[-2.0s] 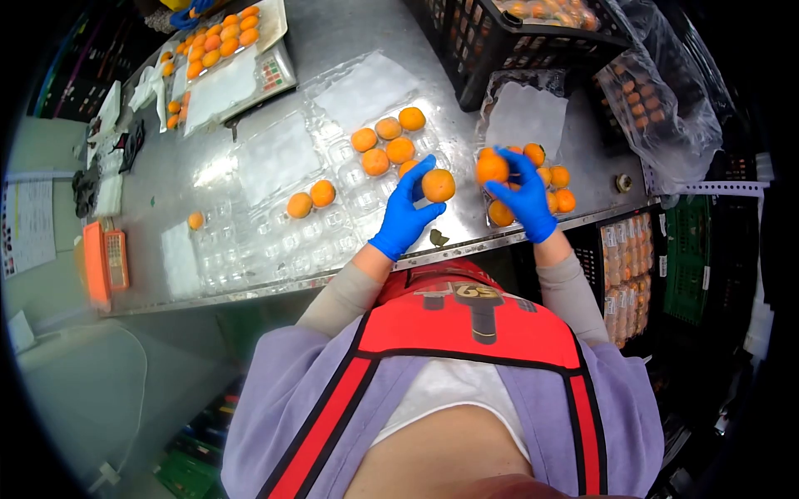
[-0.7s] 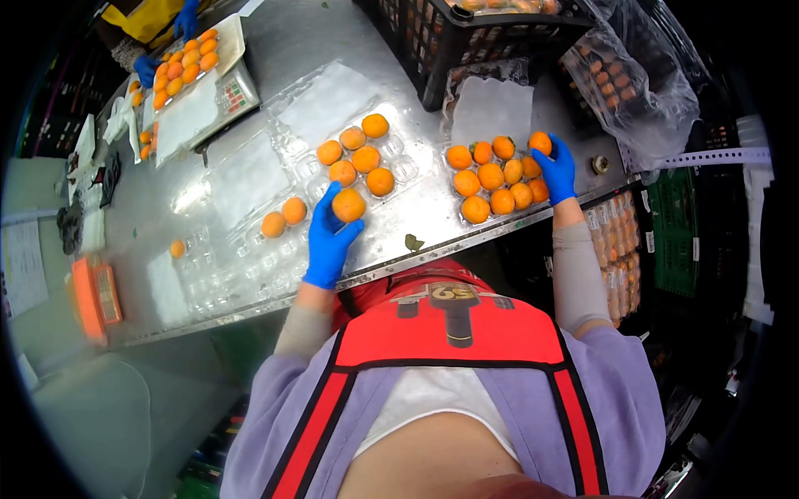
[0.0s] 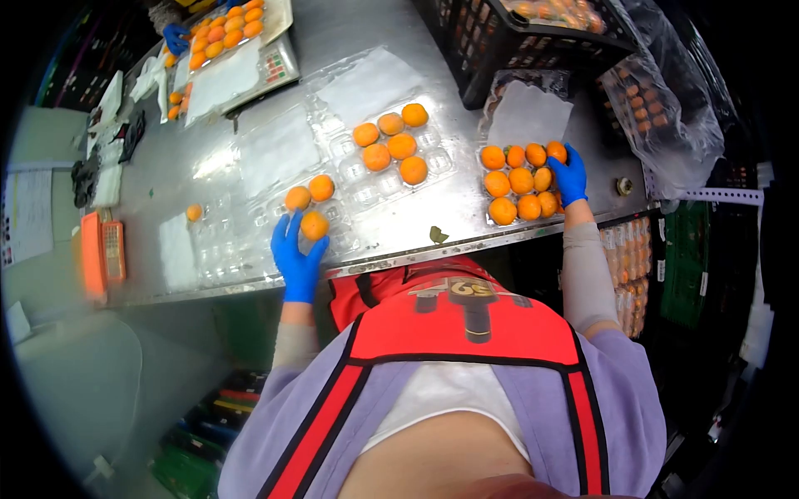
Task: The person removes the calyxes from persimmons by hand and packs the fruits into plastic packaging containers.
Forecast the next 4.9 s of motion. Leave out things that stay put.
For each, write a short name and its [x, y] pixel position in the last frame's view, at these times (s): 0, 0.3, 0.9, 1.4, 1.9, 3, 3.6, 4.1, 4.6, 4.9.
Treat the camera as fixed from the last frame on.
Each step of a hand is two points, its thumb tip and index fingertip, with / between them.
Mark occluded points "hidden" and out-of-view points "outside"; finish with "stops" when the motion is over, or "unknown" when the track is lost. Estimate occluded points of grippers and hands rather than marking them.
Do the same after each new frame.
orange persimmon: [313, 226] [288, 227] [314, 220] [293, 227] [299, 222] stops
reddish-orange persimmon: [376, 157] [376, 157] [376, 157] [376, 157] [376, 157] [378, 156] [403, 164] [414, 164] [410, 167] [416, 174]
left hand: [324, 239]/[299, 213] [309, 236]/[277, 217] [333, 231]/[306, 205] [316, 235]/[284, 216] [320, 230]/[290, 211] [387, 173]/[368, 138] [414, 200]/[389, 132] [391, 178]/[395, 125] [417, 197]/[381, 121] [423, 208]/[385, 126]
right hand: [549, 158]/[563, 146] [561, 162]/[571, 152] [555, 154]/[561, 141] [529, 155]/[532, 137] [458, 175]/[459, 152] [442, 199]/[443, 174] [419, 183]/[407, 135] [417, 188]/[434, 120] [420, 191]/[435, 115] [430, 178]/[441, 112]

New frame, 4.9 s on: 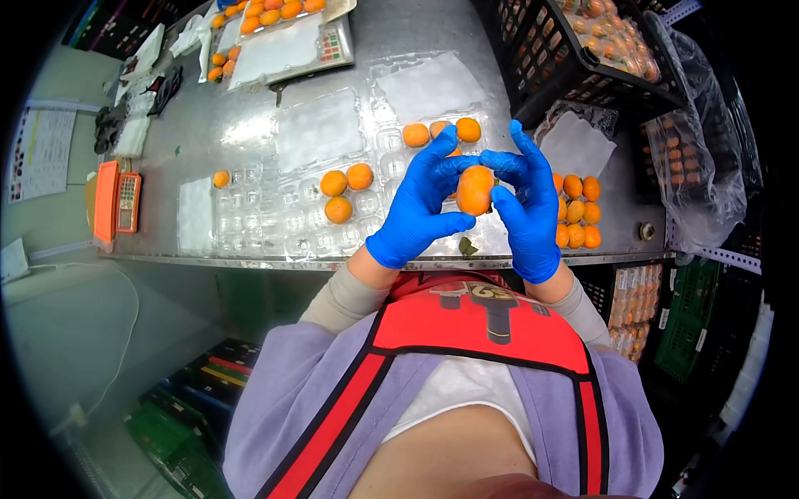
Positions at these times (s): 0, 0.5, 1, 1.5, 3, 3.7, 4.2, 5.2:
reddish-orange persimmon: [476, 190] [471, 184] [474, 190] [477, 183] [472, 191] [464, 192] [462, 192] [421, 161]
left hand: [476, 224]/[452, 135] [472, 220]/[444, 133] [475, 227]/[453, 141] [465, 212]/[442, 129] [467, 223]/[449, 145] [436, 165]/[453, 166] [467, 223]/[464, 162] [427, 173]/[424, 142]
right hand: [489, 196]/[510, 134] [476, 204]/[502, 140] [528, 162]/[510, 147] [478, 207]/[502, 143] [475, 206]/[478, 163] [456, 219]/[468, 169] [480, 191]/[469, 164] [502, 184]/[490, 177]

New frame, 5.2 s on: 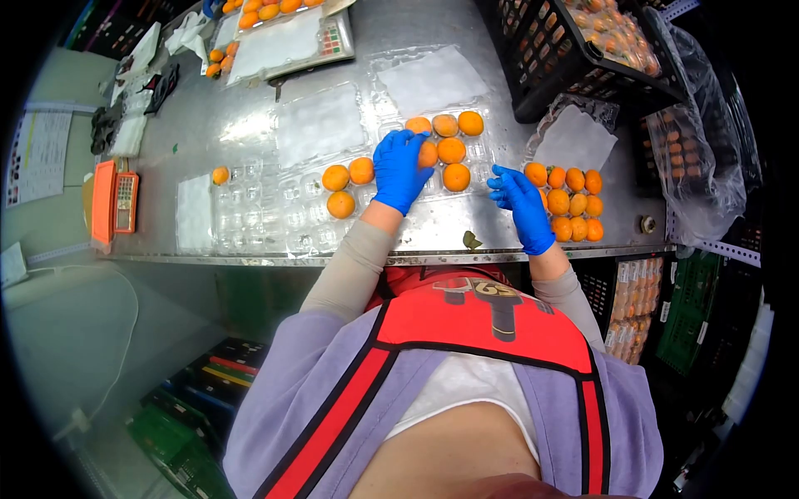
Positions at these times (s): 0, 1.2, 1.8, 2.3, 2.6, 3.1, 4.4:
orange persimmon with green calyx: [418, 127] [420, 126] [478, 138] [492, 144] [482, 149] [483, 148] [465, 187]
left hand: [431, 167]/[428, 135] [426, 135]/[415, 117] [470, 180]/[459, 122] [460, 174]/[449, 103] [469, 184]/[452, 108] [476, 197]/[441, 101] [479, 186]/[460, 116]

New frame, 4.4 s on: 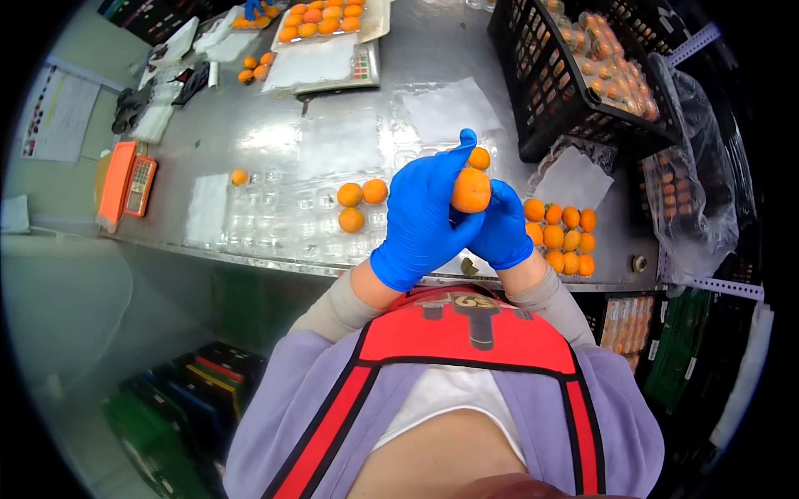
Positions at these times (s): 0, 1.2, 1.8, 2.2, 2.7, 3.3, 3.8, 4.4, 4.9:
orange persimmon with green calyx: [469, 191] [477, 176] [469, 161] [466, 152] [478, 145] [473, 146] [467, 151] [457, 153] [371, 125]
left hand: [480, 209]/[469, 146] [483, 195]/[480, 135] [475, 181]/[471, 123] [475, 183]/[432, 97] [468, 170]/[442, 104] [466, 156]/[464, 121] [469, 162]/[465, 124] [444, 147]/[459, 135] [382, 133]/[361, 108]
right hand: [499, 182]/[443, 164] [496, 187]/[503, 151] [498, 146]/[486, 137] [499, 146]/[475, 135] [469, 170]/[500, 112] [468, 171]/[480, 122] [460, 179]/[479, 128] [452, 176]/[476, 119] [470, 171]/[472, 149]

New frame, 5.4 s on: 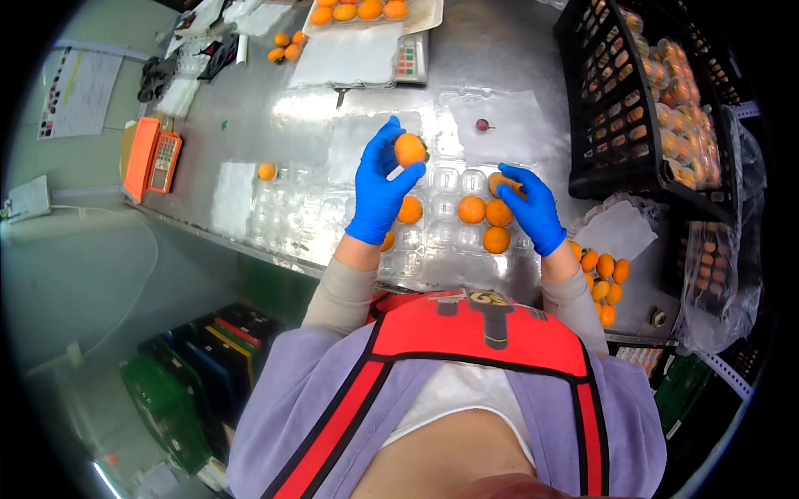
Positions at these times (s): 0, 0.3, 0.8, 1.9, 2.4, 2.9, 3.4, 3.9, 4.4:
orange persimmon with green calyx: [409, 151] [410, 145] [395, 138] [404, 120] [358, 109] [364, 96] [458, 108] [471, 91] [351, 16]
left hand: [418, 167]/[394, 127] [422, 167]/[389, 117] [411, 163]/[371, 115] [412, 138]/[383, 99] [331, 118]/[362, 98] [351, 105]/[357, 85] [466, 125]/[452, 87] [480, 106]/[462, 68] [359, 24]/outside
right hand: [502, 190]/[504, 170] [500, 154]/[504, 135] [501, 123]/[503, 101] [491, 110]/[482, 110] [496, 122]/[493, 102] [486, 124]/[478, 117] [503, 125]/[496, 118] [501, 130]/[496, 116] [497, 134]/[489, 119]

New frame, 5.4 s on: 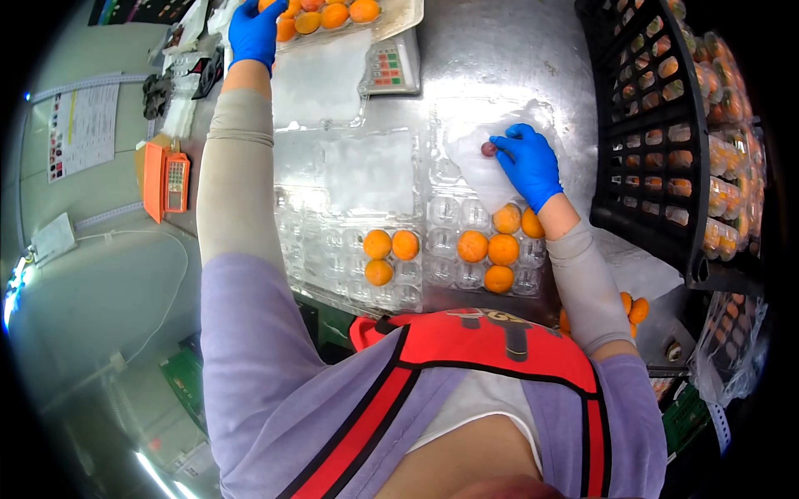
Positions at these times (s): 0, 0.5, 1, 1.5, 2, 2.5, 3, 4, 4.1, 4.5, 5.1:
orange persimmon with green calyx: [271, 5] [258, 22] [262, 266] [293, 287] [280, 280] [273, 269] [273, 250] [284, 35] [303, 17] [309, 23] [309, 23]
yellow-orange persimmon with dark calyx: [307, 22] [307, 22] [307, 22] [307, 22] [307, 22] [307, 22] [373, 46] [540, 154] [549, 173] [566, 193] [538, 155]
left hand: [279, 3]/outside [267, 24]/[249, 18] [267, 276]/[253, 256] [296, 297]/[281, 274] [281, 291]/[272, 271] [274, 278]/[265, 260] [275, 259]/[265, 241] [298, 40]/[281, 18] [310, 21]/[298, 4] [309, 30]/[290, 2] [333, 153]/[325, 118]
right hand: [500, 151]/[496, 142] [505, 153]/[496, 139] [510, 165]/[506, 141] [414, 163]/[404, 118] [328, 97]/[294, 76] [342, 101]/[331, 82] [292, 29]/[301, 19] [544, 166]/[557, 142] [553, 185]/[568, 162] [568, 207]/[584, 183] [537, 168]/[554, 139]

